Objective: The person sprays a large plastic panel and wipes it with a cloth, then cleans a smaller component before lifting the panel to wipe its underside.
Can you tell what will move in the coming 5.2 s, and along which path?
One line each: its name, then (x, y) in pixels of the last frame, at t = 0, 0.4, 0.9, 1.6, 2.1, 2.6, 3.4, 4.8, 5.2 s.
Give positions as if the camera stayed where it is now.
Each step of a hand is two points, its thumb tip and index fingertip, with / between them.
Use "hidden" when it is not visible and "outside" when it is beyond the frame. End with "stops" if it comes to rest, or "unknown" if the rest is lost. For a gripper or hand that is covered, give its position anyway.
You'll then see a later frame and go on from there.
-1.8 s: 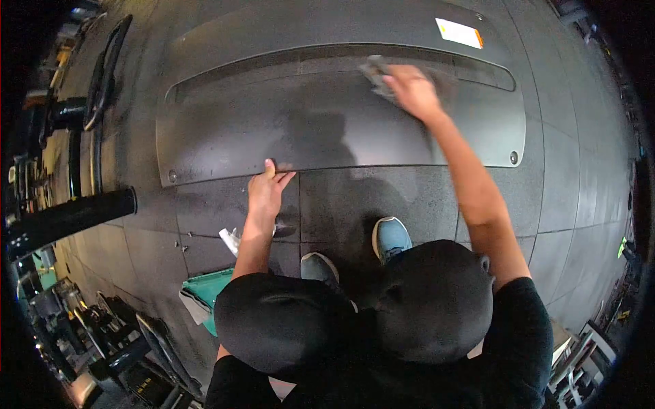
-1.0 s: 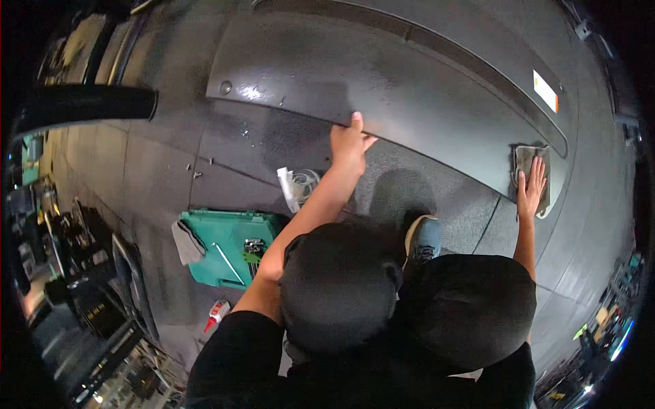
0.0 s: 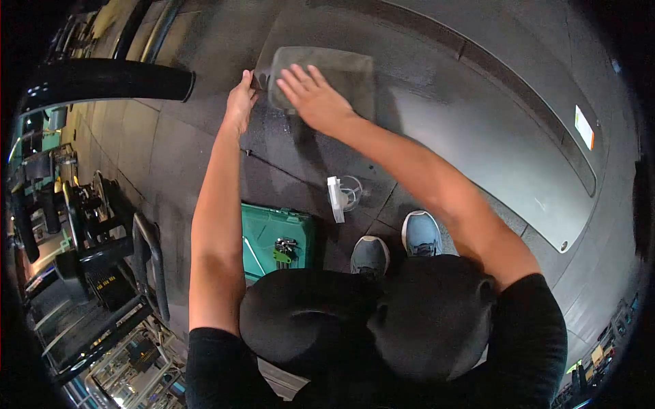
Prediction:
grey cleaning cloth: (322, 82) (373, 104) (510, 188) (302, 76) (292, 73) (489, 168) (295, 40) (295, 20) (469, 84)
left hand: (248, 70)/(256, 73) (257, 82)/(260, 73) (256, 80)/(259, 72) (235, 71)/(253, 70) (231, 77)/(250, 71) (263, 81)/(257, 70) (271, 84)/(259, 71) stops
right hand: (301, 102)/(282, 79) (357, 124)/(335, 98) (493, 201)/(499, 175) (282, 102)/(266, 77) (274, 93)/(258, 74) (469, 184)/(470, 154) (270, 57)/(265, 34) (267, 35)/(264, 16) (465, 93)/(466, 67)

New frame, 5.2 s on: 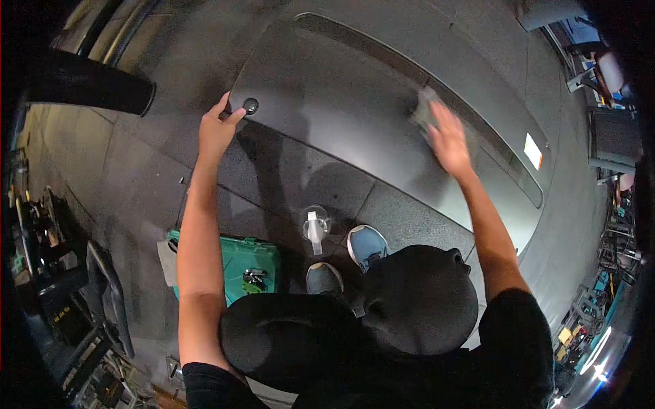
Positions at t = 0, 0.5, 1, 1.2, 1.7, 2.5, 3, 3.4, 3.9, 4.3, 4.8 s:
grey cleaning cloth: (436, 121) (438, 134) (281, 73) (352, 119) (462, 197) (314, 110) (485, 211) (402, 93) (308, 45) (441, 118) (481, 166)
right hand: (432, 129)/(435, 106) (422, 147)/(424, 120) (247, 95)/(245, 67) (325, 145)/(323, 112) (436, 218)/(447, 187) (291, 142)/(277, 112) (464, 221)/(484, 200) (386, 86)/(391, 73) (282, 33)/(298, 34) (431, 115)/(437, 106) (472, 163)/(477, 142)

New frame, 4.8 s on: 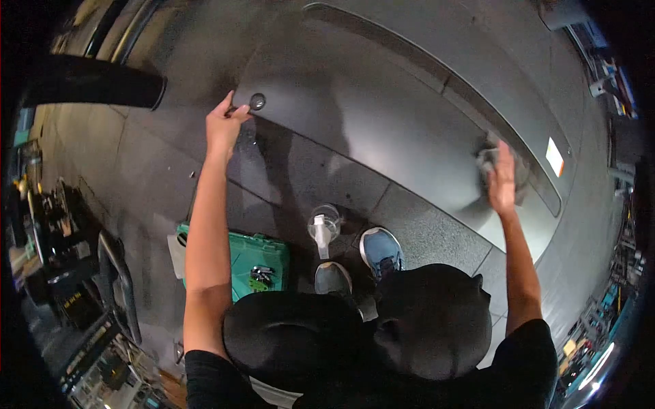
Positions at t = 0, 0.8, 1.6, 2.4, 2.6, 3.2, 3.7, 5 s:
grey cleaning cloth: (501, 172) (272, 50) (260, 69) (470, 205) (466, 198) (304, 95) (495, 228) (505, 196)
left hand: (245, 107)/(238, 92) (243, 105)/(242, 94) (237, 112)/(234, 100) (248, 87)/(242, 78) (249, 86)/(242, 77) (246, 92)/(245, 84) (246, 87)/(241, 78) (244, 86)/(241, 78)
right hand: (492, 168)/(499, 146) (248, 80)/(240, 69) (228, 107)/(237, 98) (457, 217)/(445, 193) (451, 218)/(443, 191) (274, 120)/(259, 92) (479, 243)/(483, 218) (492, 194)/(503, 170)

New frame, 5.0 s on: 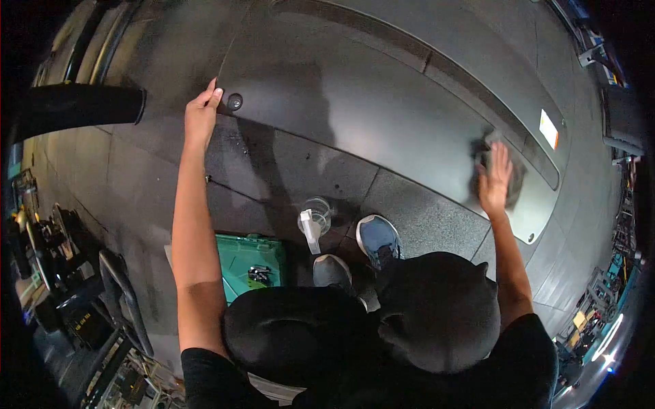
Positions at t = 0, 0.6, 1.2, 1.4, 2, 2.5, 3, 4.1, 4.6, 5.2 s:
grey cleaning cloth: (499, 172) (263, 48) (511, 216) (495, 201) (426, 153) (532, 229) (422, 117) (420, 126) (553, 196) (552, 189)
left hand: (219, 89)/(215, 81) (216, 93)/(214, 84) (221, 92)/(217, 84) (217, 92)/(213, 83) (211, 92)/(206, 83) (210, 92)/(207, 83) (210, 91)/(205, 83) (209, 93)/(206, 85) stops
right hand: (486, 170)/(495, 145) (221, 79)/(215, 48) (489, 227)/(509, 206) (465, 214)/(479, 187) (400, 181)/(388, 159) (515, 233)/(529, 219) (383, 146)/(385, 107) (390, 158)/(384, 125) (547, 192)/(550, 184) (547, 188)/(551, 183)

